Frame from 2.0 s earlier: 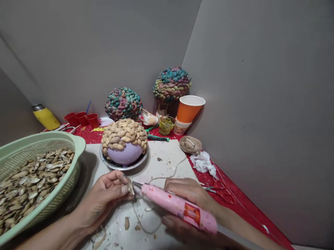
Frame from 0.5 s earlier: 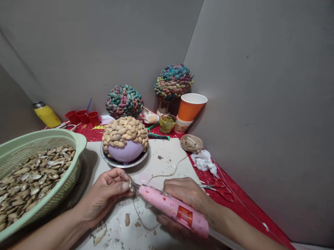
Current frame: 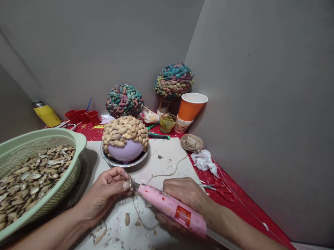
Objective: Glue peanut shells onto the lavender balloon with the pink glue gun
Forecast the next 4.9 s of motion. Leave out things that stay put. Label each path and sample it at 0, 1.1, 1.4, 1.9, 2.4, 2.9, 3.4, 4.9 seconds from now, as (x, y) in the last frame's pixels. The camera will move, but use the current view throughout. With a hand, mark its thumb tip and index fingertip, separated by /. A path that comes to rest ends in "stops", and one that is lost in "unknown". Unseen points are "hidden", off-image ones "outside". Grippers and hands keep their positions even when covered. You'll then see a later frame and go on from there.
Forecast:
left hand: (132, 183)/(128, 180) (133, 184)/(128, 178) (132, 185)/(128, 178) (132, 183)/(127, 176) (130, 182)/(126, 175) (129, 181)/(124, 174) (128, 179)/(124, 171) (129, 178)/(122, 167)
right hand: (154, 215)/(171, 211) (155, 211)/(170, 209) (156, 210)/(170, 210) (157, 209)/(170, 207) (157, 207)/(171, 207) (157, 209)/(170, 207) (159, 206)/(172, 208) (160, 206)/(171, 208)

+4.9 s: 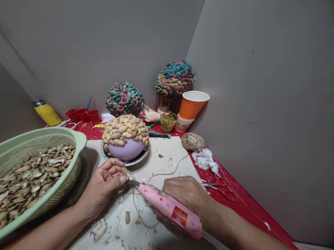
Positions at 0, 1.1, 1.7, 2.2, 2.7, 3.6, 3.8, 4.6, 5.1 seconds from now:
pink glue gun: (169, 207) (168, 208) (168, 208) (168, 208) (168, 205) (169, 158) (166, 165) (165, 169) (165, 169)
peanut shell: (129, 176) (131, 178) (132, 180) (133, 182) (134, 184) (125, 190) (126, 191) (105, 177) (102, 162)
left hand: (129, 176)/(123, 166) (130, 178)/(125, 168) (132, 180)/(127, 171) (133, 182)/(128, 173) (133, 184)/(127, 174) (125, 189)/(122, 177) (125, 191)/(122, 178) (101, 176)/(96, 168) (100, 161)/(95, 161)
right hand: (161, 205)/(171, 207) (162, 206)/(171, 207) (160, 207)/(170, 207) (160, 206)/(171, 207) (161, 205)/(171, 205) (170, 165)/(174, 164) (172, 170)/(174, 164) (127, 122)/(126, 115) (131, 130)/(129, 119)

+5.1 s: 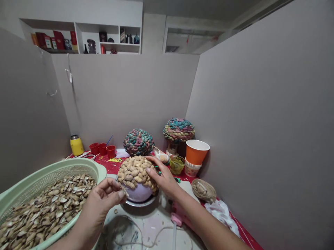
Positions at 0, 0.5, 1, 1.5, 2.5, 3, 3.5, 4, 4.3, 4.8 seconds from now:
peanut shell: (125, 193) (130, 182) (129, 180) (130, 180) (130, 180) (130, 181) (129, 181) (128, 181) (129, 183) hidden
left hand: (125, 191)/(120, 191) (131, 183)/(124, 181) (131, 182)/(124, 180) (132, 179)/(129, 182) (128, 182)/(128, 179) (129, 183)/(129, 177) (128, 182)/(127, 177) (126, 183)/(129, 177) (127, 185)/(131, 178) (119, 178)/(118, 171)
right hand: (147, 169)/(145, 158) (147, 170)/(146, 159) (147, 172)/(146, 160) (147, 172)/(146, 160) (148, 171)/(147, 161) (148, 172)/(147, 161) (148, 171)/(147, 161) (139, 181)/(146, 158) stops

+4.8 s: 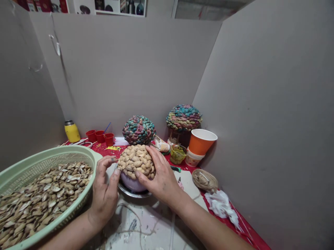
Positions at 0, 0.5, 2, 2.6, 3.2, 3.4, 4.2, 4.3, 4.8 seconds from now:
left hand: (116, 168)/(116, 161) (104, 168)/(96, 147) (130, 166)/(128, 152) stops

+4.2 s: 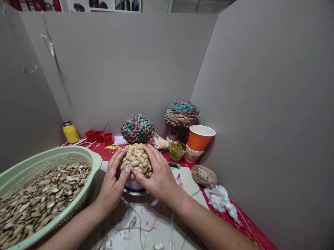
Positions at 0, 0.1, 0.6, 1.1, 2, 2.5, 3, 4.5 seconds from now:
left hand: (128, 166)/(126, 152) (128, 166)/(126, 152) (126, 165)/(125, 152) (117, 163)/(120, 152) (113, 168)/(115, 158) (112, 168)/(117, 161) (111, 169)/(114, 161) (113, 179)/(114, 161)
right hand: (137, 169)/(142, 147) (137, 169)/(142, 146) (138, 169)/(142, 147) (144, 161)/(142, 146) (152, 148)/(147, 146) (152, 151)/(149, 144) (150, 153)/(147, 145) (149, 158)/(146, 145)

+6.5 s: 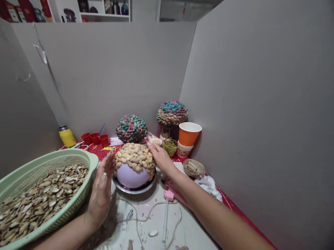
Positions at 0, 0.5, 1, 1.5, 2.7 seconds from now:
pink glue gun: (170, 190) (170, 190) (170, 190) (170, 190) (190, 179)
right hand: (148, 143)/(144, 148) (145, 145)/(139, 150) (151, 149)/(148, 152) (176, 197)/(176, 194) (176, 180)/(179, 189)

